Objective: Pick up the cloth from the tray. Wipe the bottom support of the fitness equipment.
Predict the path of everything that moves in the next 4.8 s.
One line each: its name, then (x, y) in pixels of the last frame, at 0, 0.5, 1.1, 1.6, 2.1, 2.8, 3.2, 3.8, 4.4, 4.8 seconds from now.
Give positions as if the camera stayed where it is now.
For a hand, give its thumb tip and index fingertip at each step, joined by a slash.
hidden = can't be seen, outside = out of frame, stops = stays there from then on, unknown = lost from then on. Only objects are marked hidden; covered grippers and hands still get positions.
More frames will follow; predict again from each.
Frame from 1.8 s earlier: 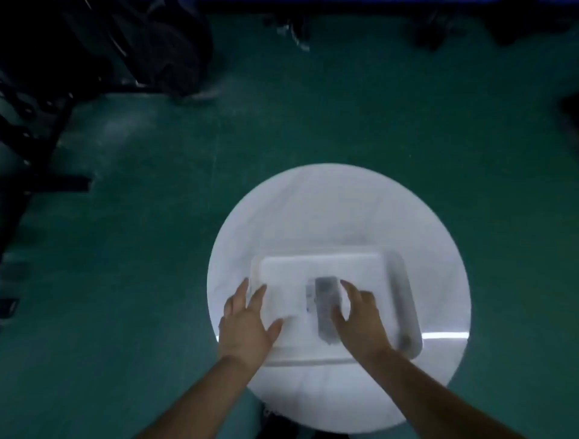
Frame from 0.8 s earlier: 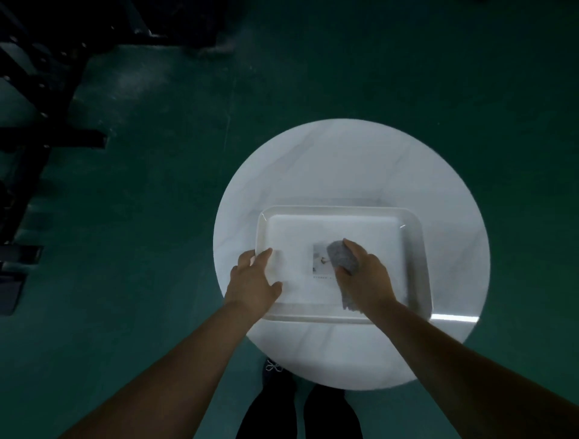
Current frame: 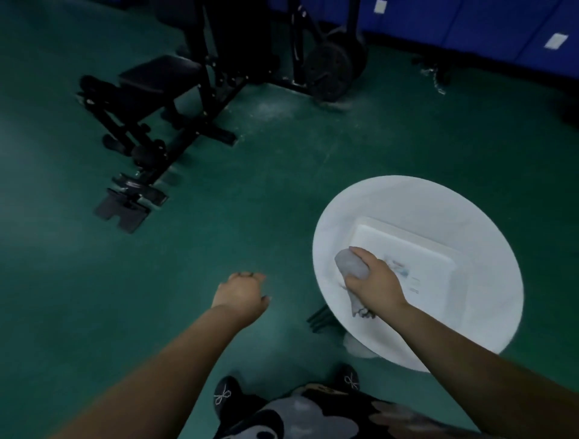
gray cloth: (355, 276) (197, 259) (75, 170) (5, 140) outside outside (1, 80) (72, 97) (83, 117) (91, 124)
left hand: (269, 292)/(264, 270) (111, 297)/(116, 278) (31, 221)/(36, 207) outside outside outside (6, 73)/(16, 79) (74, 97)/(79, 87) (82, 102)/(82, 92) (90, 114)/(87, 99)
right hand: (349, 275)/(350, 248) (188, 258)/(196, 231) (69, 170)/(64, 146) outside outside outside outside/(7, 69) (75, 101)/(78, 90) (90, 123)/(86, 112) (98, 129)/(94, 120)

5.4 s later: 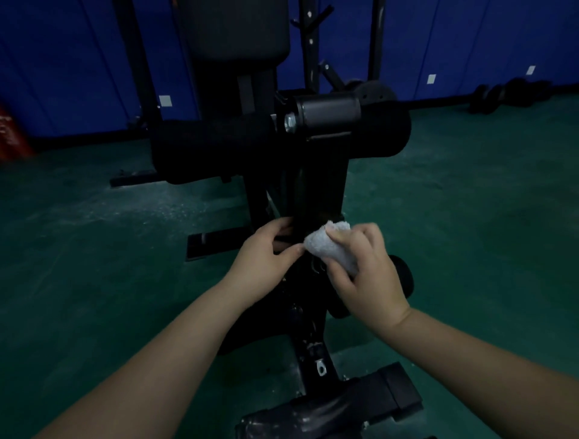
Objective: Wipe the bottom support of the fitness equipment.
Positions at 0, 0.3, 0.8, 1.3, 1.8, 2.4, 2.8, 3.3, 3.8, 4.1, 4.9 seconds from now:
gray cloth: (329, 245) (323, 283) (323, 285) (320, 299) (324, 321) (322, 332) (320, 332) (333, 332) (345, 270) (348, 327) (323, 347)
left hand: (303, 244)/(292, 213) (311, 239)/(294, 216) (317, 233)/(296, 210) (320, 233)/(295, 209) (282, 325)/(271, 283) (283, 332)/(272, 283) (283, 334)/(273, 285) (284, 330)/(269, 279) (289, 336)/(272, 281) stops
right hand: (326, 257)/(329, 226) (321, 298)/(322, 273) (319, 291)/(327, 276) (315, 310)/(321, 299) (317, 323)/(323, 311) (315, 328)/(322, 319) (319, 341)/(318, 318) (332, 345)/(331, 317) (340, 279)/(343, 253) (351, 338)/(345, 308) (324, 356)/(322, 336)

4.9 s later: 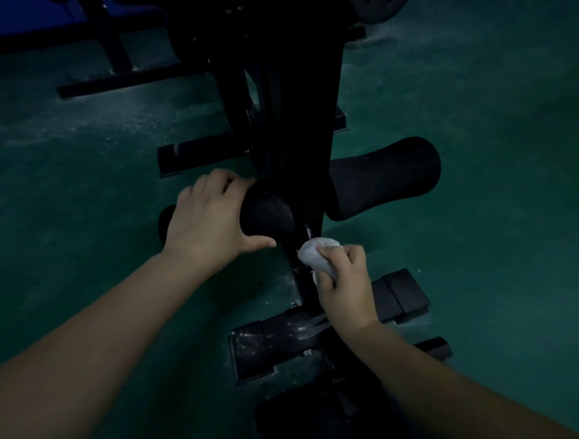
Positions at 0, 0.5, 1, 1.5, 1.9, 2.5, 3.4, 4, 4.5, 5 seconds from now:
gray cloth: (318, 256) (330, 260) (330, 252) (334, 270) (334, 276) (331, 264) (319, 306) (361, 292) (332, 305) (375, 281)
left hand: (275, 241)/(248, 178) (273, 242)/(244, 189) (273, 240)/(242, 189) (272, 241)/(243, 189) (286, 309)/(274, 263) (275, 371)/(260, 315) (277, 374)/(262, 313) (278, 375)/(261, 310) (277, 375)/(260, 310) (289, 360)/(271, 316)
right hand: (320, 265)/(318, 244) (330, 265)/(330, 246) (334, 258)/(328, 249) (337, 270)/(331, 258) (337, 283)/(334, 260) (332, 270)/(331, 260) (308, 329)/(322, 318) (356, 305)/(348, 287) (333, 317)/(331, 309) (386, 294)/(366, 277)

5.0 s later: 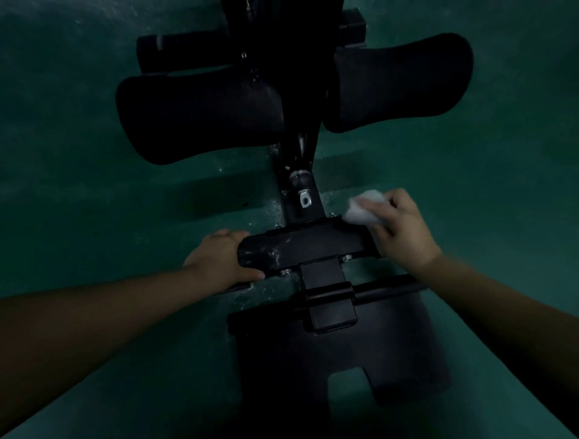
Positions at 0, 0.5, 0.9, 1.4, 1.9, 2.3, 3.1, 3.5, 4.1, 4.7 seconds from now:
gray cloth: (366, 208) (378, 215) (321, 237) (253, 227) (277, 237) (238, 240) (295, 206) (276, 191) (265, 208) (299, 182)
left hand: (266, 275)/(253, 234) (266, 276)/(254, 237) (267, 238)/(269, 227) (257, 218)/(249, 197) (271, 244)/(275, 222) (233, 246)/(228, 223) (297, 209)/(296, 200) (282, 195)/(275, 185) (255, 195)/(252, 189) (298, 194)/(309, 170)
right hand: (375, 223)/(358, 204) (384, 226)/(370, 207) (317, 242)/(315, 227) (325, 241)/(325, 220) (318, 241)/(316, 214) (313, 243)/(315, 217) (306, 242)/(326, 203) stops

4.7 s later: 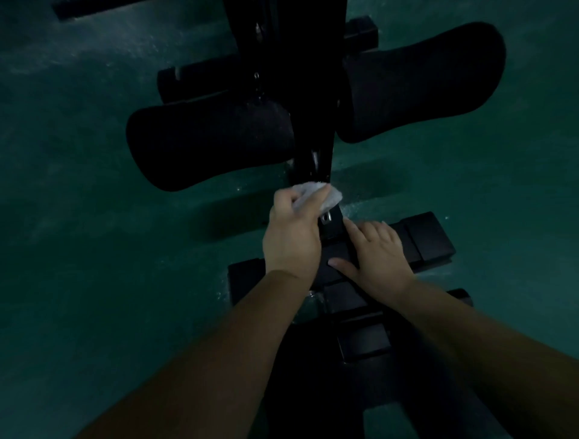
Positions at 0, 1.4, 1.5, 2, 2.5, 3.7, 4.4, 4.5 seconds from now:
gray cloth: (316, 197) (317, 294) (310, 293) (297, 292) (377, 306) (296, 298) hidden hidden
left hand: (316, 210)/(325, 183) (306, 302)/(333, 288) (298, 295)/(319, 276) (288, 290)/(307, 276) (374, 318)/(386, 288) (304, 297)/(306, 276) unknown
right hand: (329, 256)/(348, 219) (365, 260)/(353, 222) (371, 259)/(354, 223) (377, 264)/(364, 230) (377, 262)/(361, 234) (371, 270)/(360, 236) unknown

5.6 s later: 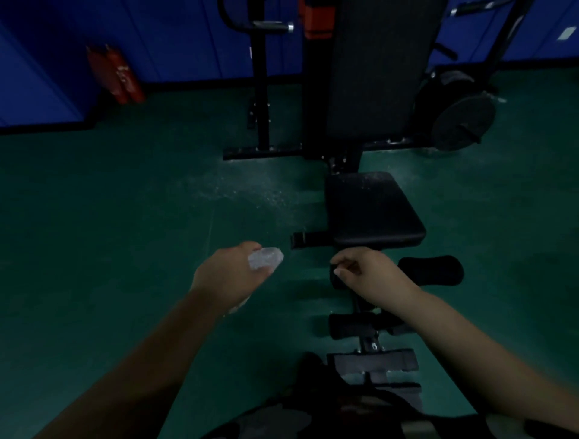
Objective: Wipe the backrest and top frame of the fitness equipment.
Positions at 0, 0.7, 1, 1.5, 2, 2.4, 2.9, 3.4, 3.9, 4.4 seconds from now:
gray cloth: (261, 264) (243, 123) (277, 89) (365, 2) outside outside outside outside outside outside
left hand: (272, 261)/(262, 243) (255, 118)/(252, 121) (284, 88)/(285, 78) outside outside outside outside outside outside outside
right hand: (335, 270)/(331, 262) (307, 154)/(310, 153) (322, 127)/(327, 125) outside outside outside outside outside outside outside

